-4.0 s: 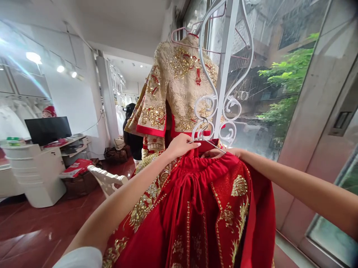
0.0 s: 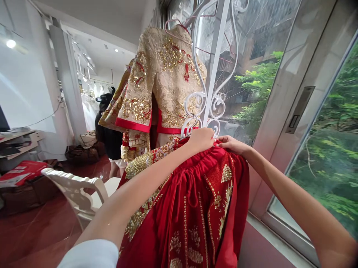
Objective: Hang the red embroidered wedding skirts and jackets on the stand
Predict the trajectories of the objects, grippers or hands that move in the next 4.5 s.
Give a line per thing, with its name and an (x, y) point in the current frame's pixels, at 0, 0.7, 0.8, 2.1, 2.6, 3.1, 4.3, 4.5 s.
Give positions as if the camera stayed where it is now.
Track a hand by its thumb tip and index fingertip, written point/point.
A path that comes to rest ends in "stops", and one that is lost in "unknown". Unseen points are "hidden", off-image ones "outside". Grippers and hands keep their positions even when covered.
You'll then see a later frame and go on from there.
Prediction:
red jacket with gold phoenix embroidery: (147, 205) (148, 203) (147, 204) (155, 198) (154, 181) (159, 180) (202, 202) (196, 196)
red embroidered drawstring skirt: (190, 208) (189, 211) (188, 211) (189, 210) (192, 220) (188, 197) (202, 253) (202, 253)
left hand: (214, 139)/(210, 142) (214, 140)/(211, 144) (214, 140)/(211, 144) (215, 141)/(208, 142) (235, 177)/(236, 169) (221, 190)/(224, 185) (149, 203)/(146, 212) (189, 211)/(184, 221)
right hand: (216, 147)/(212, 145) (223, 164)/(217, 160) (226, 160)/(221, 157) (265, 147)/(261, 148) (260, 162)/(255, 160) (214, 230)/(209, 205) (221, 160)/(219, 156) (221, 160)/(220, 157)

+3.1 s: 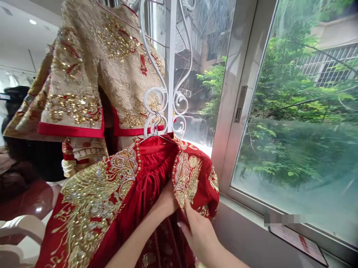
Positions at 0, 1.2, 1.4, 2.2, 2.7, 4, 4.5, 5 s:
red jacket with gold phoenix embroidery: (120, 194) (174, 200) (167, 196) (167, 205) (162, 205) (167, 202) (148, 202) (169, 202)
red embroidered drawstring skirt: (157, 201) outside stops
left hand: (190, 183)/(192, 178) (109, 226)/(107, 237) (159, 216)/(155, 228) (135, 160)/(131, 148) (111, 139)/(103, 154) (135, 241)/(123, 237) (129, 237)/(131, 240) unknown
right hand: (187, 223)/(180, 202) (188, 155)/(187, 151) (188, 155)/(187, 152) (182, 153)/(183, 153) (178, 142)/(185, 147) (172, 210)/(182, 192) (196, 221)/(202, 233) (162, 223)/(170, 233)

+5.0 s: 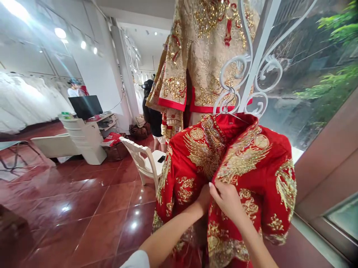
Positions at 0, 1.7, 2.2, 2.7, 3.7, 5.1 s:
red jacket with gold phoenix embroidery: (224, 175) (214, 174) (213, 172) (213, 172) (213, 182) (215, 170)
right hand: (214, 186)/(218, 197) (226, 202)/(224, 208) (254, 219)/(244, 224) (233, 232)/(233, 245) (262, 129)/(279, 142) (208, 169)/(210, 176)

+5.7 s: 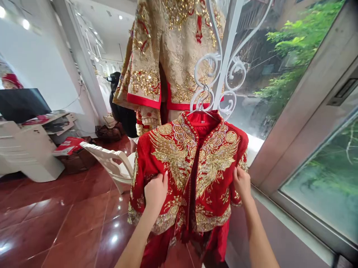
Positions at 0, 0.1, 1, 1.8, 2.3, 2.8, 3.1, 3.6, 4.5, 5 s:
red jacket with gold phoenix embroidery: (191, 175) (192, 172) (190, 168) (191, 171) (191, 171) (192, 170) (192, 168) stops
left hand: (167, 177)/(164, 186) (180, 175)/(179, 185) (170, 234)/(166, 235) (184, 249)/(182, 246) (184, 247)/(181, 251) (188, 247)/(182, 256) (187, 247)/(183, 257) (188, 244)/(184, 245) (188, 244)/(185, 252) (190, 248)/(189, 259)
right hand: (233, 170)/(234, 178) (227, 177)/(229, 184) unknown

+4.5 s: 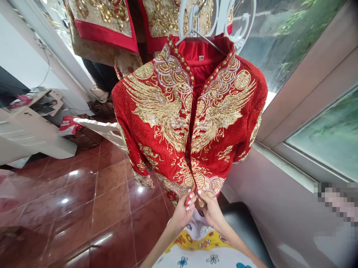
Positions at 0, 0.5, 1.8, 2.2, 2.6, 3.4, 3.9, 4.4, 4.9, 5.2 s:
left hand: (192, 191)/(189, 196) (193, 194)/(193, 200) (188, 190)/(187, 191) (188, 190)/(187, 186) (194, 190)/(193, 189) (196, 190)/(193, 188) (192, 189)/(188, 186) (192, 188)/(188, 185) (189, 189)/(192, 188) (190, 189)/(188, 188)

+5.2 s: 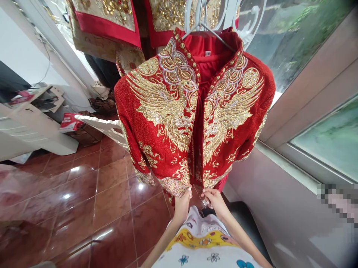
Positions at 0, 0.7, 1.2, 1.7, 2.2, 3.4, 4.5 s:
left hand: (192, 188)/(190, 187) (202, 187)/(199, 190) (187, 187)/(188, 193) (190, 191)/(190, 194) (195, 191)/(195, 186) (191, 191)/(193, 184) (191, 188)/(192, 193)
right hand: (202, 190)/(202, 197) (206, 199)/(205, 198) (205, 201)/(204, 193) (199, 195)/(202, 185) (200, 196)/(201, 188) (199, 192)/(200, 189) (198, 189)/(198, 190)

